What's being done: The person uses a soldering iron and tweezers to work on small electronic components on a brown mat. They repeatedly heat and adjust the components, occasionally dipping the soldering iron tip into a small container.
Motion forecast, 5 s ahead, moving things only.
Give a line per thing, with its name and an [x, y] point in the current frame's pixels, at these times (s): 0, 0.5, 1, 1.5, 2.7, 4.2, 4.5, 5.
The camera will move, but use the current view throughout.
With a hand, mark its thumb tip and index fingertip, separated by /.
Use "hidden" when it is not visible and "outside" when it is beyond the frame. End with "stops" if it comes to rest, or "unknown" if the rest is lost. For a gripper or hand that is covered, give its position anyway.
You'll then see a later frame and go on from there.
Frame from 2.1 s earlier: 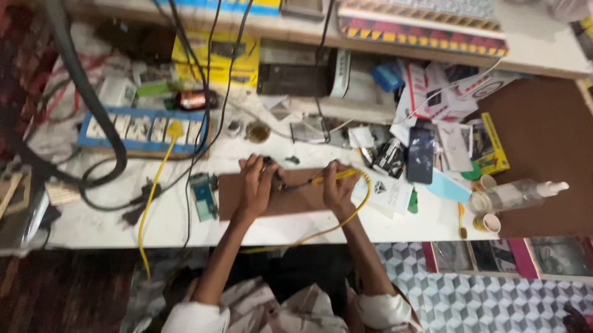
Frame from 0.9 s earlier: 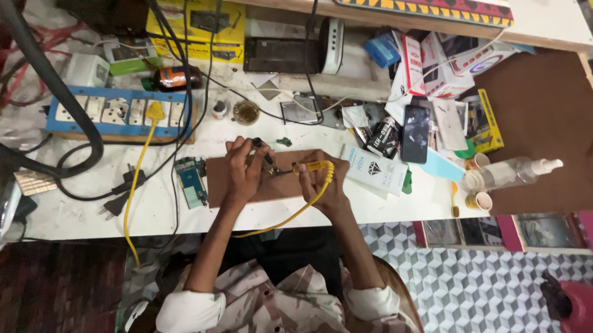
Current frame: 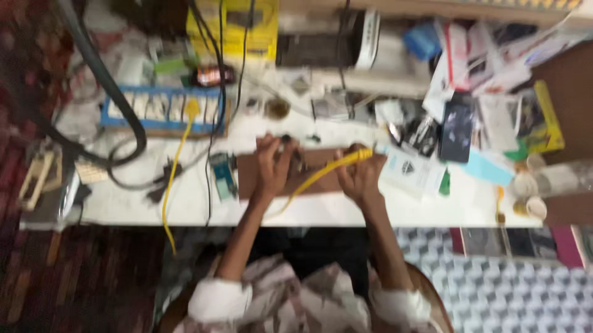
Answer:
yellow soldering iron: [335, 162] [326, 156] [323, 143] [307, 144] [312, 147] [343, 152] [363, 161] [347, 125]
black and green tweezer-like precision tool: [293, 151] [296, 138] [296, 134] [288, 129] [282, 132] [284, 138] [288, 135] [268, 129]
left hand: [299, 134]/[298, 135] [299, 132]/[299, 134] [299, 131]/[300, 133] [292, 129]/[290, 134] [283, 126]/[280, 131] [284, 126]/[285, 129] [286, 125]/[288, 127] [259, 119]/[269, 114]
right hand: [341, 147]/[350, 147] [326, 156]/[326, 151] [324, 150]/[324, 139] [311, 154]/[313, 139] [314, 151]/[314, 142] [355, 147]/[351, 152] [387, 163]/[382, 167] [366, 128]/[363, 128]

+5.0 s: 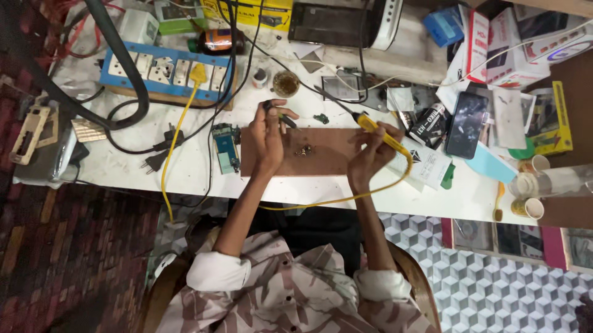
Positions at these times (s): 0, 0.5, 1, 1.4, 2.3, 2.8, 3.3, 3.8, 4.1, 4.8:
yellow soldering iron: [363, 121] [334, 91] [332, 103] [326, 102] [323, 98] [321, 100] [372, 138] [381, 153] [372, 151] [368, 151]
black and green tweezer-like precision tool: [283, 117] [281, 135] [274, 135] [272, 130] [275, 128] [275, 130] [274, 134] [278, 126] [288, 125] [292, 128]
left hand: [275, 106]/[285, 102] [272, 132]/[284, 129] [264, 120]/[274, 120] [258, 116]/[270, 117] [262, 112]/[274, 116] [263, 113]/[275, 117] [262, 116]/[274, 120] [259, 108]/[275, 113] [274, 107]/[287, 112] [283, 115]/[295, 119]
right hand: [382, 126]/[379, 126] [341, 101]/[343, 95] [340, 108]/[341, 100] [332, 111]/[330, 101] [325, 108]/[325, 96] [325, 112]/[324, 100] [399, 145]/[385, 139] [414, 149]/[398, 150] [400, 142]/[386, 146] [401, 141]/[386, 146]

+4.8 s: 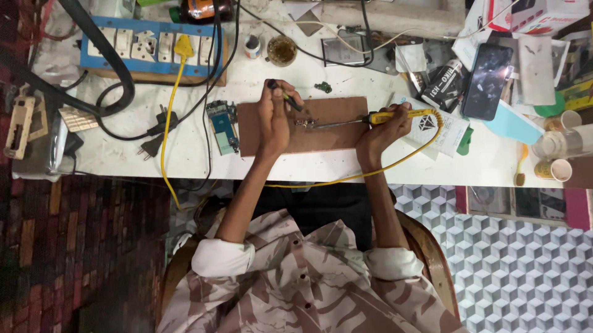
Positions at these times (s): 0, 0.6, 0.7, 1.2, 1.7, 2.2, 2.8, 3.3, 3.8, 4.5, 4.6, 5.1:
black and green tweezer-like precision tool: [288, 99] [292, 101] [292, 99] [292, 99] [297, 100] [297, 103] [294, 99] [292, 100] [299, 91] [299, 97] [300, 98] [305, 98]
left hand: [277, 85]/[291, 89] [284, 90]/[297, 95] [284, 89]/[297, 94] [291, 87]/[298, 92] [300, 91]/[303, 101] [299, 92]/[302, 101] [295, 89]/[297, 97] [295, 91]/[296, 98] [298, 89]/[297, 90] [304, 93]/[303, 88] [305, 92]/[303, 87] [311, 93]/[308, 86]
right hand: [410, 105]/[394, 111] [408, 105]/[394, 110] [408, 105]/[394, 111] [405, 104]/[390, 110] [402, 101]/[384, 108] [399, 104]/[382, 111] [397, 106]/[387, 112] [401, 108]/[387, 115] [411, 107]/[394, 114] [410, 105]/[397, 105] [409, 105]/[396, 109] [397, 97]/[385, 106]

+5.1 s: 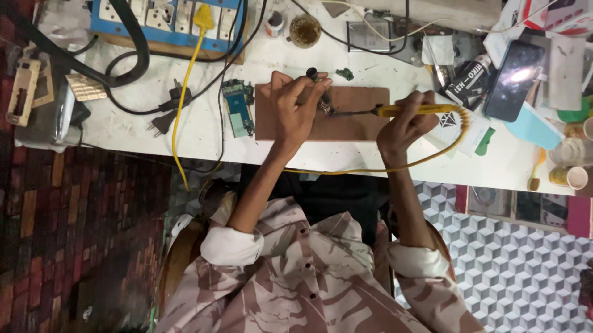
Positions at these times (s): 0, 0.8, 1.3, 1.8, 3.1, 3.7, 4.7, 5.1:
yellow soldering iron: [385, 111] [365, 93] [370, 101] [364, 107] [365, 101] [370, 107] [343, 48] [334, 49]
black and green tweezer-like precision tool: [321, 90] [318, 90] [304, 80] [311, 79] [308, 86] [308, 88] [307, 92] [292, 91]
left hand: [328, 84]/[325, 76] [323, 80]/[323, 79] [309, 73]/[308, 62] [307, 73]/[318, 66] [307, 78]/[314, 80] [297, 90]/[305, 86] [295, 78]/[307, 80] [280, 79]/[293, 75]
right hand: [418, 95]/[403, 104] [360, 94]/[365, 90] [374, 100]/[372, 97] [363, 112]/[364, 109] [366, 102]/[363, 101] [368, 115]/[366, 113] [352, 56]/[348, 47] [344, 63]/[338, 51]

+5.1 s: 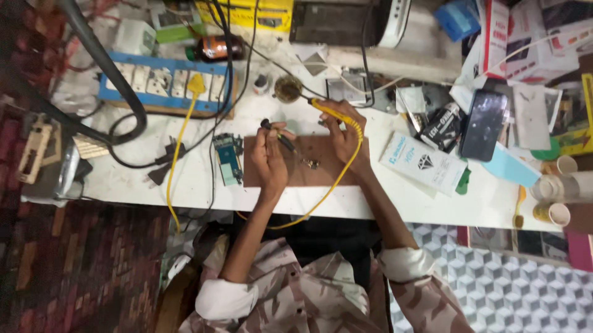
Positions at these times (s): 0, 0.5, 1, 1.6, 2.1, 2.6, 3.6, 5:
yellow soldering iron: [317, 104] [397, 133] [397, 162] [389, 168] [387, 162] [389, 161] [391, 166] [370, 155]
black and green tweezer-like precision tool: [283, 140] [301, 141] [304, 135] [303, 136] [310, 141] [312, 141] [309, 141] [316, 145]
left hand: [272, 130]/[283, 126] [295, 133]/[303, 133] [298, 129]/[307, 130] [297, 126]/[306, 124] [305, 136]/[314, 133] [305, 137]/[314, 136] [307, 142]/[316, 138] [310, 142]/[315, 135]
right hand: [326, 115]/[320, 105] [422, 145]/[411, 136] [434, 172]/[418, 165] [425, 169]/[409, 167] [428, 156]/[410, 161] [429, 154]/[409, 160] [429, 159]/[411, 163] [402, 142]/[391, 150]

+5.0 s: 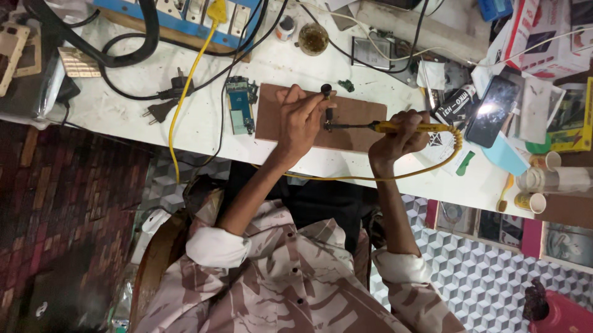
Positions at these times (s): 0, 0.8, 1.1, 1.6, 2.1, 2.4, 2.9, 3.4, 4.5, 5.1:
yellow soldering iron: [383, 127] [419, 150] [421, 148] [418, 148] [409, 149] [403, 151] [408, 146] [389, 68] [360, 43] [371, 32]
black and green tweezer-like precision tool: [328, 105] [321, 103] [307, 112] [308, 112] [302, 105] [307, 105] [309, 102] [300, 52] [305, 58] [295, 46]
small metallic electronic component: [328, 126] [334, 125] [333, 130] [331, 124] [335, 120] [336, 120] [335, 115] stops
left hand: [322, 102]/[330, 95] [314, 97]/[323, 92] [301, 103]/[309, 103] [300, 106]/[309, 106] [295, 100]/[305, 99] [298, 99]/[308, 98] [301, 96]/[313, 94] [295, 49]/[299, 41] [305, 53]/[304, 50] [285, 39]/[290, 36]
right hand: [421, 118]/[405, 125] [466, 160]/[442, 157] [463, 161]/[439, 151] [454, 162]/[432, 149] [448, 162]/[426, 152] [442, 161]/[419, 153] [444, 154]/[422, 147] [416, 75]/[404, 68] [369, 56]/[363, 44] [379, 44]/[375, 32]

